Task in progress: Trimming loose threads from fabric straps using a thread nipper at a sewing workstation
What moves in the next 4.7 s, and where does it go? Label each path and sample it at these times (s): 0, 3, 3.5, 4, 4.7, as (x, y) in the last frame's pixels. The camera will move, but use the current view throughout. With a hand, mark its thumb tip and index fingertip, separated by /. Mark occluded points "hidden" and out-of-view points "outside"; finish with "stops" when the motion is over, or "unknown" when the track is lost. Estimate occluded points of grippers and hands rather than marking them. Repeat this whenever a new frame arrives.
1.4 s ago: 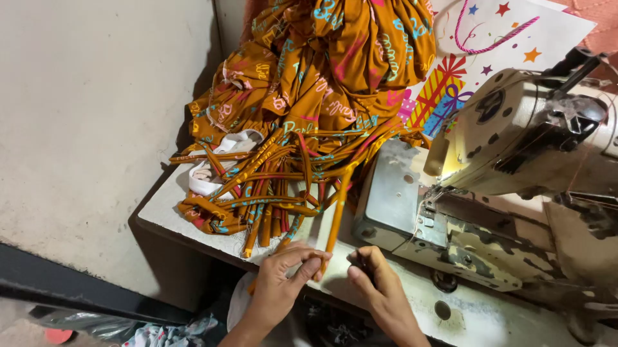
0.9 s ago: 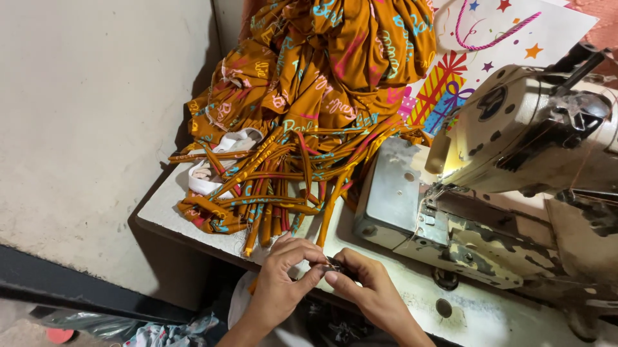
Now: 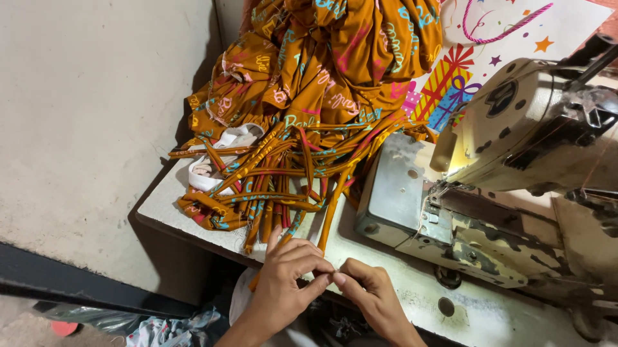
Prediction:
orange printed fabric strap: (329, 216) (397, 233) hidden hidden hidden
orange printed fabric strap: hidden (279, 191) (279, 191) (301, 193) (313, 215)
left hand: (335, 275)/(331, 275) (301, 136)/(322, 136) (288, 260)/(286, 256) (300, 233)/(301, 216) (341, 254)/(348, 246)

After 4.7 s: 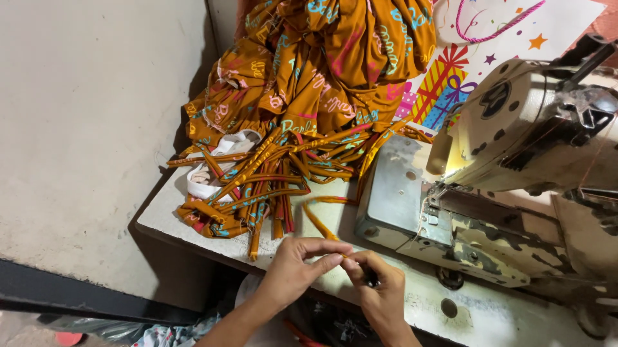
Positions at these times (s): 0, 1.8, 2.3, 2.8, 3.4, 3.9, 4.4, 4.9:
black thread nipper: (369, 275) hidden hidden hidden (361, 252) (340, 256) (371, 279) (369, 278)
orange printed fabric strap: hidden hidden hidden (302, 200) (315, 204) (317, 210) stops
left hand: (344, 257)/(350, 250) (325, 344)/(316, 343) (241, 214)/(239, 189) (304, 198)/(313, 189) (333, 228)/(340, 217) (339, 241)/(345, 228) (330, 242)/(336, 230) (340, 251)/(336, 225)

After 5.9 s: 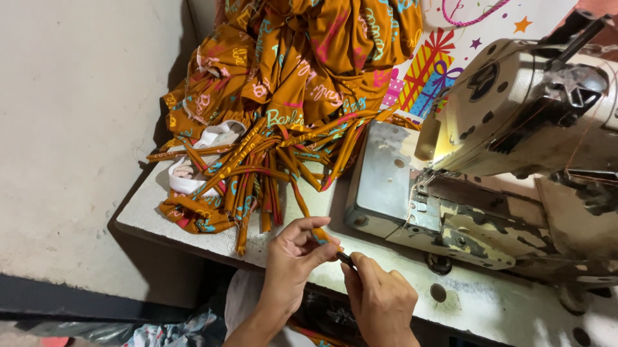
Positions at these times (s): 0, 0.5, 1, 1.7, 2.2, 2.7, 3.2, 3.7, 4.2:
black thread nipper: (348, 261) (347, 262) (345, 261) (352, 261) (352, 264) (349, 258) (342, 258) (344, 256) (351, 278)
left hand: (338, 247)/(329, 221) (330, 239)/(318, 214) (336, 248)/(317, 216) (349, 254)/(332, 226) (347, 254)/(332, 220) (317, 229)/(326, 227) (330, 242)/(324, 232) (334, 242)/(327, 222) (341, 253)/(334, 221)

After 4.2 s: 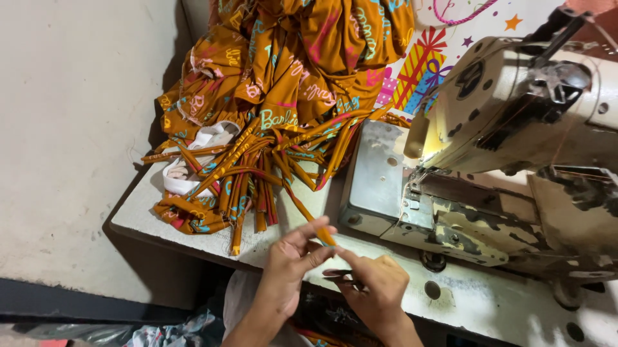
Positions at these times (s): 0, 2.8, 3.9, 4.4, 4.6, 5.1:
black thread nipper: (343, 277) hidden (356, 275) (371, 257) (363, 259) (354, 259)
orange printed fabric strap: hidden (272, 170) (302, 200) (305, 196) stops
left hand: (333, 252)/(326, 220) (283, 199)/(265, 178) (325, 237)/(330, 228) (332, 240)/(325, 212) (338, 239)/(338, 221) (341, 242)/(335, 223)
right hand: (335, 265)/(340, 251) (375, 318)/(379, 293) (347, 274)/(366, 274) (364, 263)/(374, 250) (364, 265)/(371, 263) (355, 263)/(364, 263)

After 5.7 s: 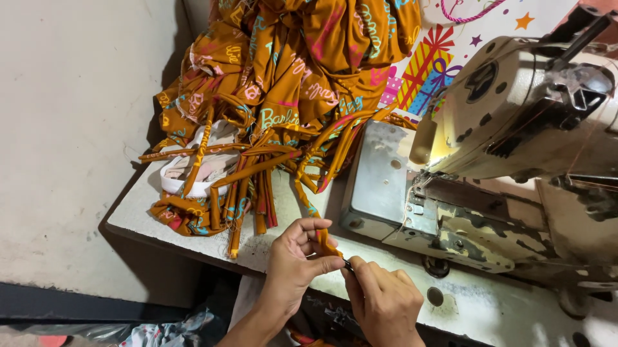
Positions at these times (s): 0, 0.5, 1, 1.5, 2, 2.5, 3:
black thread nipper: (349, 266) (342, 264) (338, 261) (337, 261) (335, 268) (339, 264) (340, 266)
left hand: (346, 264)/(329, 225) (342, 255)/(317, 216) (323, 249)/(308, 217) (330, 253)/(314, 220) (335, 259)/(318, 223) (320, 245)/(312, 228) (333, 256)/(320, 234)

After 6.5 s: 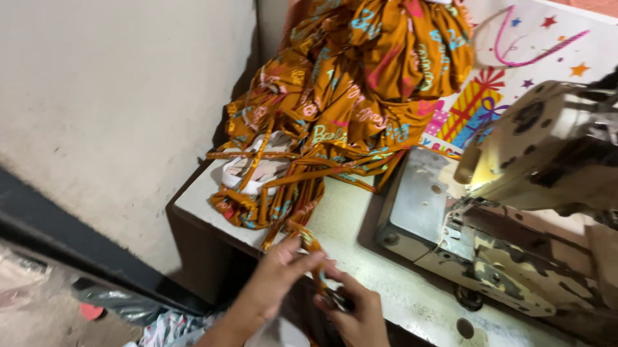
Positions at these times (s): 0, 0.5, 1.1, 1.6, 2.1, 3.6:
black thread nipper: (339, 299) (358, 301) (383, 303) (391, 253) (403, 257) (362, 321)
orange printed fabric strap: (309, 241) (382, 204) (322, 185) (360, 257) (338, 248) (350, 236)
left hand: (321, 253)/(322, 249) (370, 72)/(377, 71) (376, 7)/(393, 30) (357, 218)/(376, 219) (288, 312)/(275, 312) (357, 240)/(352, 228)

